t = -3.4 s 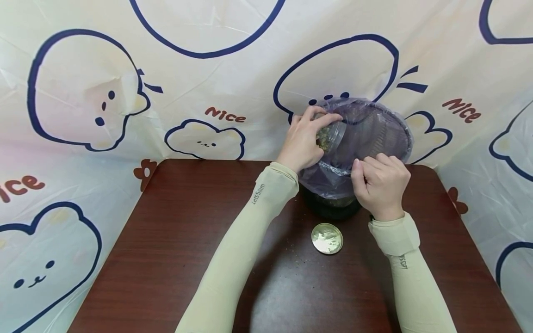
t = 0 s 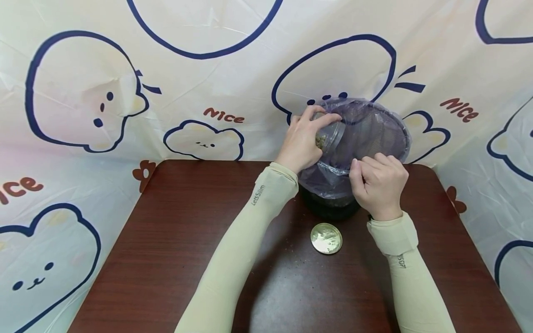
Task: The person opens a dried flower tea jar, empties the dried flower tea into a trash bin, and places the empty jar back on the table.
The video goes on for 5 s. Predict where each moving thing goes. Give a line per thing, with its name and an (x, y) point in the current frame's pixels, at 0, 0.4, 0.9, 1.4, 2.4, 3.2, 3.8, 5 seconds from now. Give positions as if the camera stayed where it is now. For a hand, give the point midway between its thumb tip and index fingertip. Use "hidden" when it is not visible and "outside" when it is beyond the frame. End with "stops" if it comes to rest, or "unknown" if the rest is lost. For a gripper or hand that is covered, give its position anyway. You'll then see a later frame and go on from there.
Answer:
dried flower tea: (321, 142) (321, 142) (321, 142) (321, 142) (322, 142) (323, 144) (329, 153) hidden

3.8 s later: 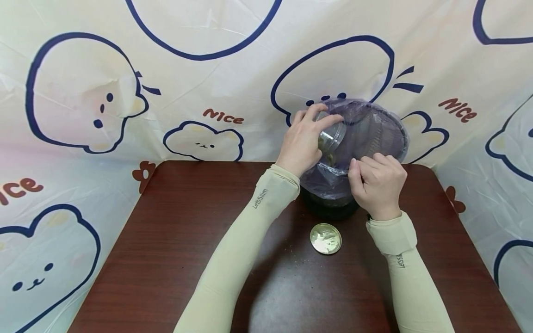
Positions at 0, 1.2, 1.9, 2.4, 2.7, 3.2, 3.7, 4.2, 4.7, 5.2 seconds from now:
small clear jar: (331, 136) (332, 135) (333, 136) (335, 137) (336, 137) (337, 137) (339, 140) (341, 141) (340, 141) (337, 128)
left hand: (323, 133) (323, 133) (326, 133) (328, 132) (329, 133) (330, 133) (333, 133) (336, 132) (337, 131) (327, 126)

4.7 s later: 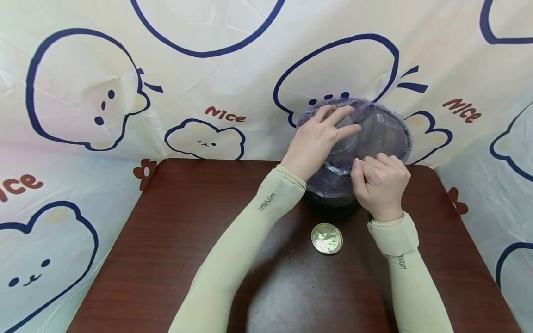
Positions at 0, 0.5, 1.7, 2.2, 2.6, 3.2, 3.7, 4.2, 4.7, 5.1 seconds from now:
small clear jar: (343, 141) (340, 127) (283, 127) (257, 156) (247, 173) (241, 188) (242, 190) (244, 191) (253, 193) (264, 200)
left hand: (340, 131) (330, 125) (280, 126) (254, 156) (244, 174) (237, 190) (238, 192) (239, 193) (250, 195) (261, 202)
right hand: (358, 171) (359, 171) (362, 170) (362, 170) (362, 170) (362, 170) (362, 170) (362, 171) (329, 168) (273, 203)

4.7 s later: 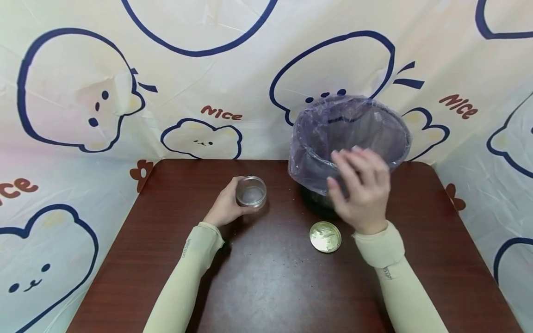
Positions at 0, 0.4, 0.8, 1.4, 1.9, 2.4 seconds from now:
small clear jar: (251, 192) (261, 199) (268, 206) (275, 213) stops
left hand: (247, 195) (258, 201) (264, 209) (270, 215) stops
right hand: (325, 167) (270, 203) (271, 207) (276, 213) (278, 217) (279, 217)

